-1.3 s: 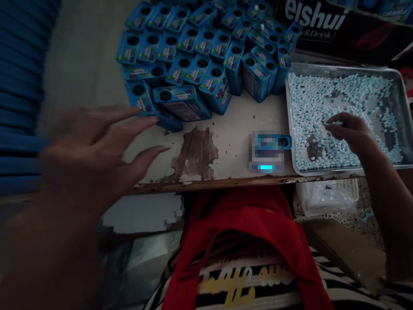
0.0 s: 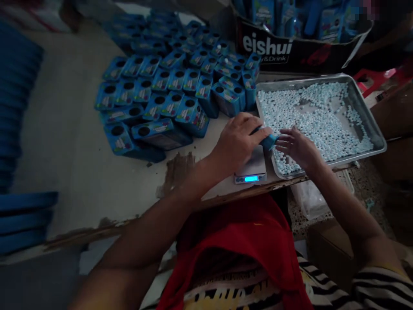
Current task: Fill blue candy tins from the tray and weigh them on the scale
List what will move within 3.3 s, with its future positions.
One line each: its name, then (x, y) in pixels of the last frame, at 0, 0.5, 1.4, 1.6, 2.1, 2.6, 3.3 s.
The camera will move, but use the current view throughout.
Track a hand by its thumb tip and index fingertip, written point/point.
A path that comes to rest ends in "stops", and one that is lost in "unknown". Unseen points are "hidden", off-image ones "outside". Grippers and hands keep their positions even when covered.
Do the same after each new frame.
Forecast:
blue candy tin: (265, 137) (283, 133) (244, 158) stops
left hand: (259, 136)/(270, 133) (279, 128)/(286, 130) (230, 171)/(208, 144) (191, 169)/(171, 155) (176, 176)/(168, 166) (227, 169)/(215, 146) (245, 166)/(238, 149)
right hand: (291, 119)/(282, 132) (294, 121)/(288, 130) (308, 124)/(310, 117) (296, 141)/(295, 133) (287, 146)/(286, 146) (296, 146)/(299, 146) (298, 142)/(303, 142)

